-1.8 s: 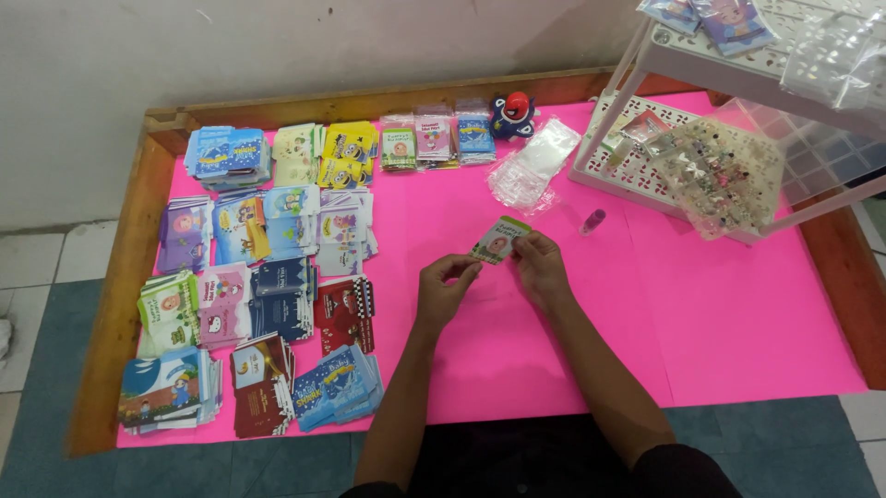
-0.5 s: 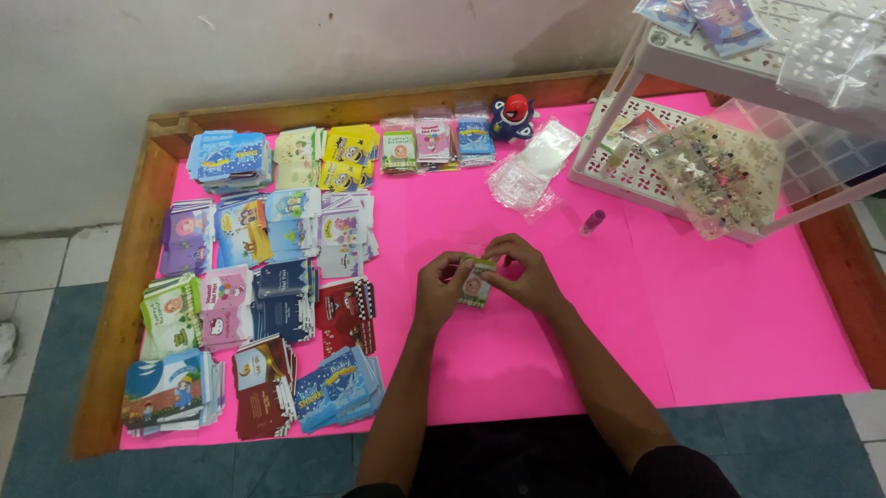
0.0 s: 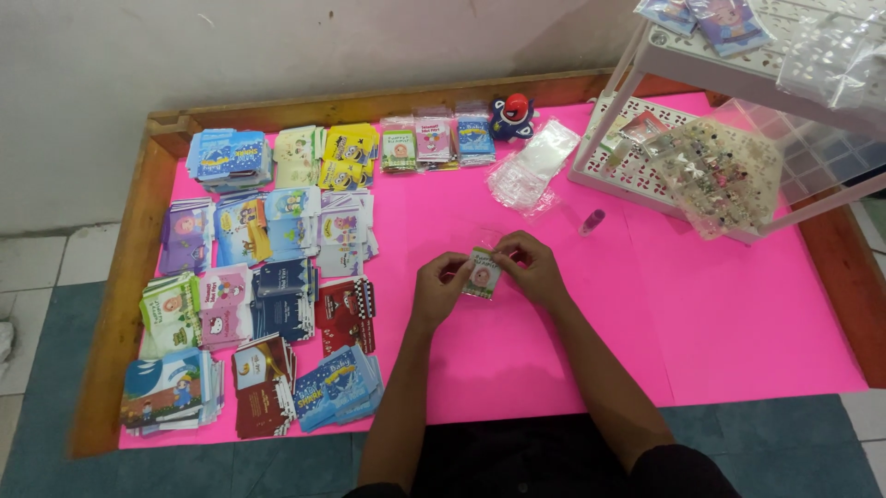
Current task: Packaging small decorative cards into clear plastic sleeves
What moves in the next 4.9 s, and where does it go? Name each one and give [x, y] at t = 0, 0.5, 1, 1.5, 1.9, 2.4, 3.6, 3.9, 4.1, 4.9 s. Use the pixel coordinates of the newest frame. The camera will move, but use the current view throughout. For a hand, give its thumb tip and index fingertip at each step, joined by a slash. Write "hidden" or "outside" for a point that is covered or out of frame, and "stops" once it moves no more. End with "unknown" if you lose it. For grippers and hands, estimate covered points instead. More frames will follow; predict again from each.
green cartoon card in clear sleeve: [482, 274] [468, 253] [428, 170] [398, 154] stops
pink card with white back: [226, 304] [226, 304] [226, 304] [226, 304] [226, 304] [226, 304] [226, 304] [229, 285] [227, 284] [529, 214]
left hand: [474, 265]/[474, 262] [456, 249]/[458, 246] [455, 253]/[458, 247] [457, 258]/[462, 256] [455, 254]/[458, 252] [457, 257]/[461, 255] [228, 292]/[221, 298] [252, 284]/[226, 291] [233, 287]/[221, 288] [438, 245]/[445, 236]
right hand: [493, 259]/[494, 250] [482, 271]/[493, 266] [442, 186]/[441, 174] [409, 161]/[411, 154] [432, 198]/[430, 187] [478, 256]/[472, 251] [483, 260]/[478, 254] [483, 259]/[476, 254] [483, 256]/[476, 253] [478, 262]/[473, 244]

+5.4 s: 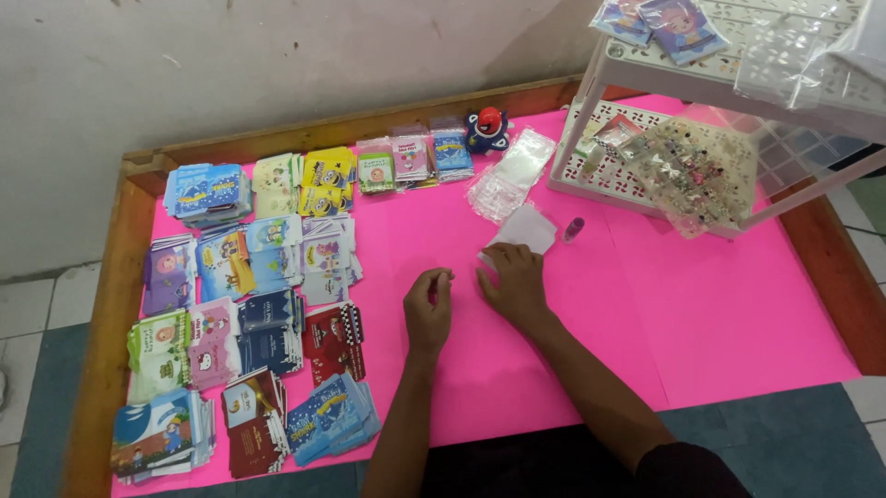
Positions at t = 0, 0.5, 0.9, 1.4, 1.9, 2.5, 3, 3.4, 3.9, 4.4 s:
pink card with white back: [522, 235] [465, 270] [446, 263] stops
left hand: [442, 276]/[449, 273] [461, 286]/[451, 282] [461, 291]/[455, 279] [456, 293]/[456, 290] [456, 295]/[451, 296] [452, 293]/[450, 284] [441, 296]/[449, 285] [449, 297]/[451, 295] [464, 290]/[461, 291] [446, 290]/[439, 286]
right hand: [479, 271]/[482, 253] [515, 266]/[483, 250] [472, 294]/[467, 279] [471, 291]/[466, 283] [466, 298]/[467, 294] [459, 292]/[461, 277] [476, 287]/[475, 254] [477, 283]/[478, 274] [477, 285]/[475, 274] [476, 288]/[471, 263]

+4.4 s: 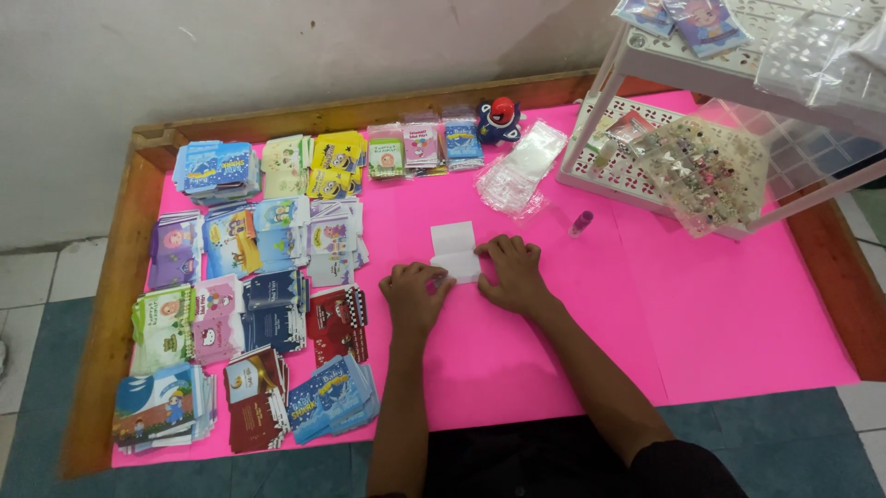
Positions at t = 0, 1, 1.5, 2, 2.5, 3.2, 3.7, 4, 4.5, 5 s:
pink card with white back: [455, 252] [458, 257] [457, 266] [456, 264] [453, 263] [449, 260] [449, 261] [451, 264] stops
purple and white glue stick: [581, 223] [581, 223] [580, 223] [492, 262] [471, 286] [467, 292] [484, 274] [473, 284] [484, 268] [474, 257]
left hand: [453, 280]/[446, 275] [439, 264]/[422, 230] [438, 268]/[437, 259] [435, 266]/[435, 260] stops
right hand: [483, 279]/[479, 254] [492, 260]/[483, 246] [569, 224]/[589, 217] [488, 268]/[486, 253] [462, 290]/[464, 279] [457, 296]/[458, 285] [476, 277]/[481, 268] [462, 289]/[463, 277] [474, 271]/[478, 260] [466, 258]/[469, 248]

